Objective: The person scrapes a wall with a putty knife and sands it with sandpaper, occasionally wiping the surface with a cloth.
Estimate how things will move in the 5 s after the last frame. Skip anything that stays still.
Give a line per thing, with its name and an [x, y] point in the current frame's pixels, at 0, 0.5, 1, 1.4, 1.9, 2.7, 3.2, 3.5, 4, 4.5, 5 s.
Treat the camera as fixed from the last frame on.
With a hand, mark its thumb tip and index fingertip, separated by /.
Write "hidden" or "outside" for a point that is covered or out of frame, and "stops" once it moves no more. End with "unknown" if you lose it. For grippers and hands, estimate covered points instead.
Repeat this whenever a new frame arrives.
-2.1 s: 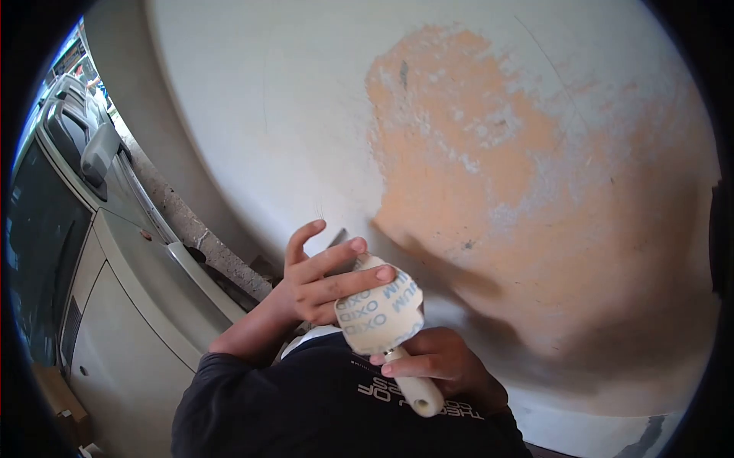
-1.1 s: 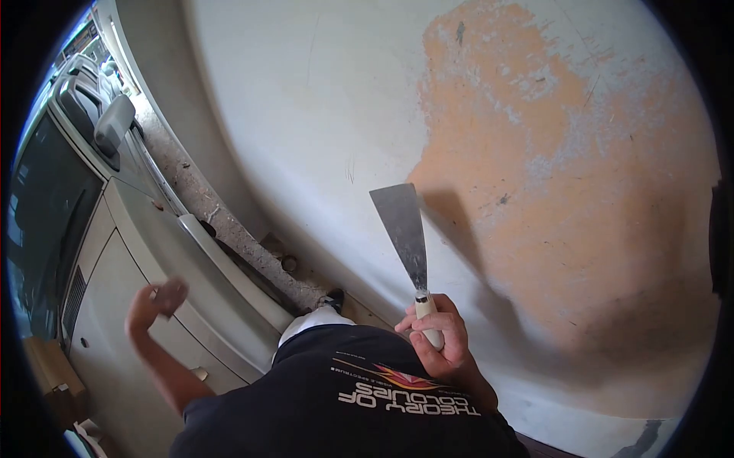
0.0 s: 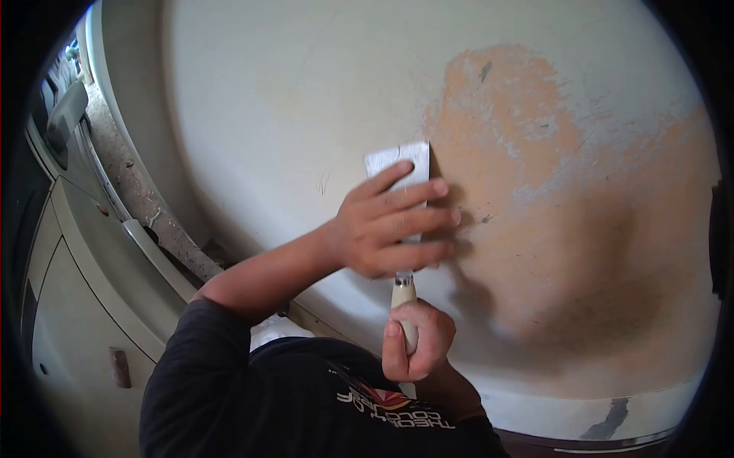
putty knife with cream handle: [401, 252] [394, 255] [391, 258] [390, 250] [387, 253] [383, 255] [381, 249] [388, 250] [392, 241] [401, 235] [397, 242]
left hand: [433, 249]/[444, 244] [436, 264]/[422, 241] [430, 259]/[410, 246] [430, 246]/[408, 236] [424, 247]/[402, 240] [420, 246]/[398, 242] [422, 242]/[395, 236] [426, 245]/[404, 237] [433, 232]/[406, 224] [444, 224]/[417, 219] [439, 223]/[413, 223]
right hand: [390, 321]/[394, 309] [354, 337]/[377, 307] [360, 327]/[368, 309] [356, 328]/[368, 308] [354, 329]/[365, 307] stops

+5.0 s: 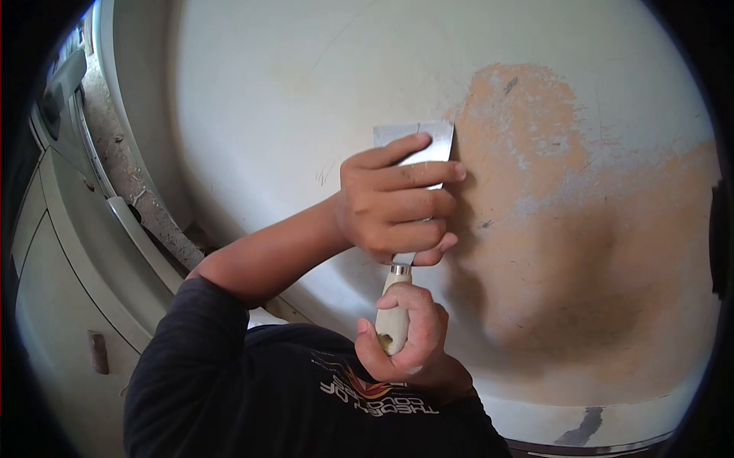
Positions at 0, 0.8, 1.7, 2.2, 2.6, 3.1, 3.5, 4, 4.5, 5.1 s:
putty knife with cream handle: [404, 240] [407, 237] [375, 270] [383, 265] [379, 272] [380, 275] [384, 263] [379, 273] [382, 272] [386, 262]
left hand: [446, 225]/[420, 224] [451, 220]/[425, 218] [409, 263]/[384, 259] [418, 257]/[392, 253] [417, 257]/[388, 257] [420, 251]/[391, 251] [424, 244]/[398, 245] [414, 256]/[388, 254] [419, 257]/[393, 254] [424, 245]/[399, 241]
right hand: [362, 325]/[381, 302] [360, 321]/[383, 299] [336, 330]/[356, 309] [342, 337]/[358, 324] [338, 346]/[357, 332] [344, 342]/[359, 329] [345, 341]/[364, 326] [338, 343]/[355, 329] [345, 339]/[361, 327] [339, 340]/[359, 325]

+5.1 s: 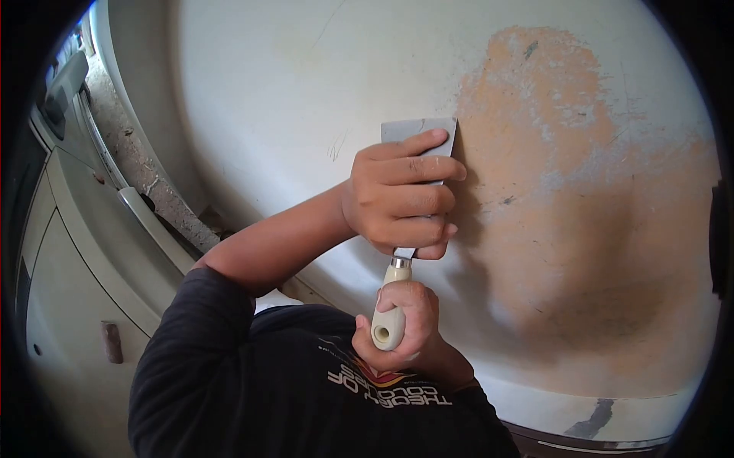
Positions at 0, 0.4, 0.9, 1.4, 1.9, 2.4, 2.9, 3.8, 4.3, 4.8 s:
putty knife with cream handle: [406, 238] [398, 240] [401, 237] [408, 229] [405, 232] [401, 229] [403, 283] [427, 344] [398, 328] [379, 276]
left hand: [447, 220]/[420, 215] [438, 221]/[412, 215] [441, 221]/[414, 216] [450, 213]/[420, 206] [445, 211]/[418, 206] [442, 213]/[415, 210] [358, 203]/[385, 190] [415, 312]/[419, 283] [385, 285]/[379, 239] [399, 253]/[426, 252]

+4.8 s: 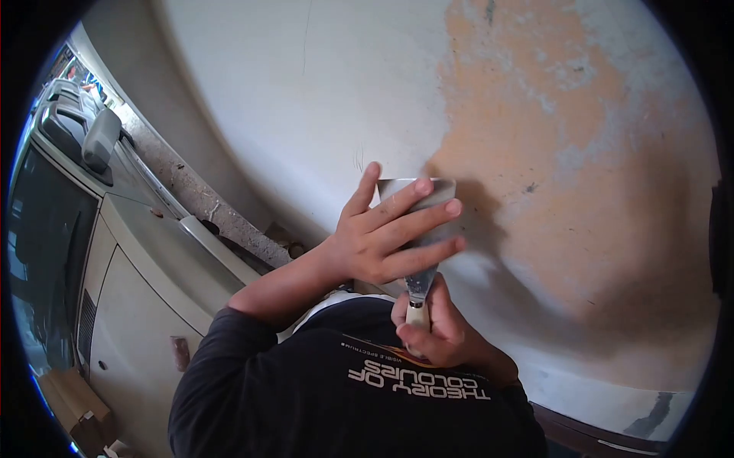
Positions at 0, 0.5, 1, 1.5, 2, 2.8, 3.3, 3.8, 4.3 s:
putty knife with cream handle: [419, 275] [445, 259] [493, 247] [497, 250] [453, 247] [385, 221] [395, 225] [396, 240] [398, 239]
left hand: [437, 250]/[459, 247] [461, 251]/[465, 254] [517, 243]/[520, 240] [513, 246]/[514, 251] [464, 230]/[467, 236] [404, 222]/[408, 181] [421, 226]/[421, 170] [393, 236]/[426, 182] [399, 240]/[425, 178]
right hand: [401, 330]/[397, 283] [442, 404]/[434, 347] [480, 314]/[509, 288] [482, 303]/[502, 291] [457, 323]/[471, 274] [370, 279]/[370, 273] [385, 293]/[386, 274] stops

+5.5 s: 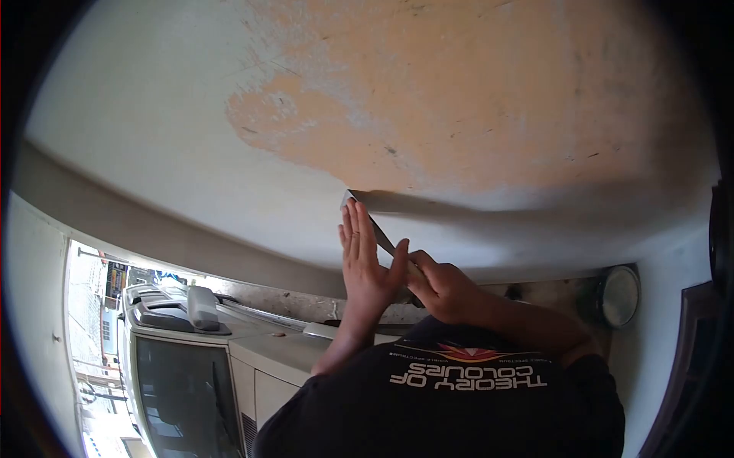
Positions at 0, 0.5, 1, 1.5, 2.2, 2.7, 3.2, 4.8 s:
putty knife with cream handle: [387, 245] [389, 246] [384, 243] [379, 236] [372, 232] [371, 231] [376, 235] [413, 235]
left hand: [403, 244]/[358, 202] [404, 241]/[367, 196] [396, 238]/[362, 194] [390, 231]/[354, 183] [388, 230]/[347, 180] [386, 230]/[344, 179] [390, 230]/[348, 178] [257, 443]/[255, 452]
right hand: [406, 282]/[410, 269] [405, 286]/[403, 273] [405, 284]/[401, 268] [401, 278]/[398, 267] [395, 274]/[395, 260] [392, 277]/[395, 260] [394, 283]/[396, 261] [437, 265]/[425, 255]

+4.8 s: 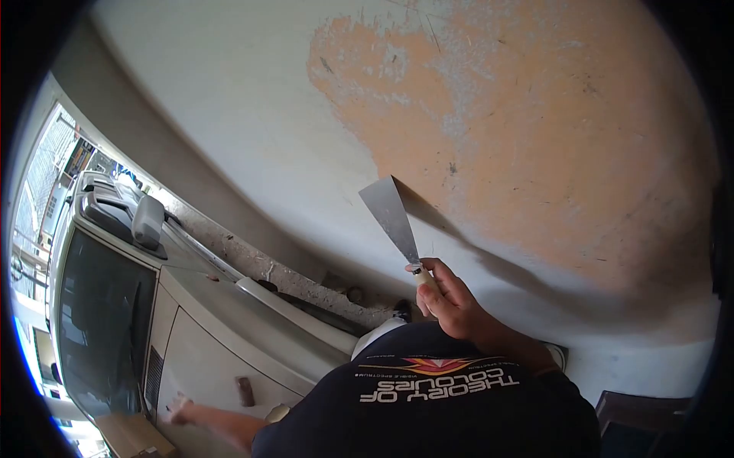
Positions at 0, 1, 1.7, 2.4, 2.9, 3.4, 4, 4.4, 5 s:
putty knife with cream handle: [407, 250] [394, 228] [402, 235] [402, 246] [400, 234] [404, 248] [400, 231] [406, 238] [422, 252]
left hand: [161, 384]/[156, 392] [153, 409]/[146, 416] [412, 210]/[398, 176] [408, 201]/[398, 178] [403, 191]/[390, 167] [414, 205]/[401, 180] [405, 188]/[392, 163] [389, 208]/[398, 178] outside
right hand: [419, 287]/[409, 272] [415, 255]/[395, 253] [422, 260]/[401, 255] [405, 273]/[399, 243] [410, 260]/[402, 241] [413, 273]/[405, 245] [409, 258]/[401, 233] [421, 262]/[411, 242] [432, 283]/[423, 259]

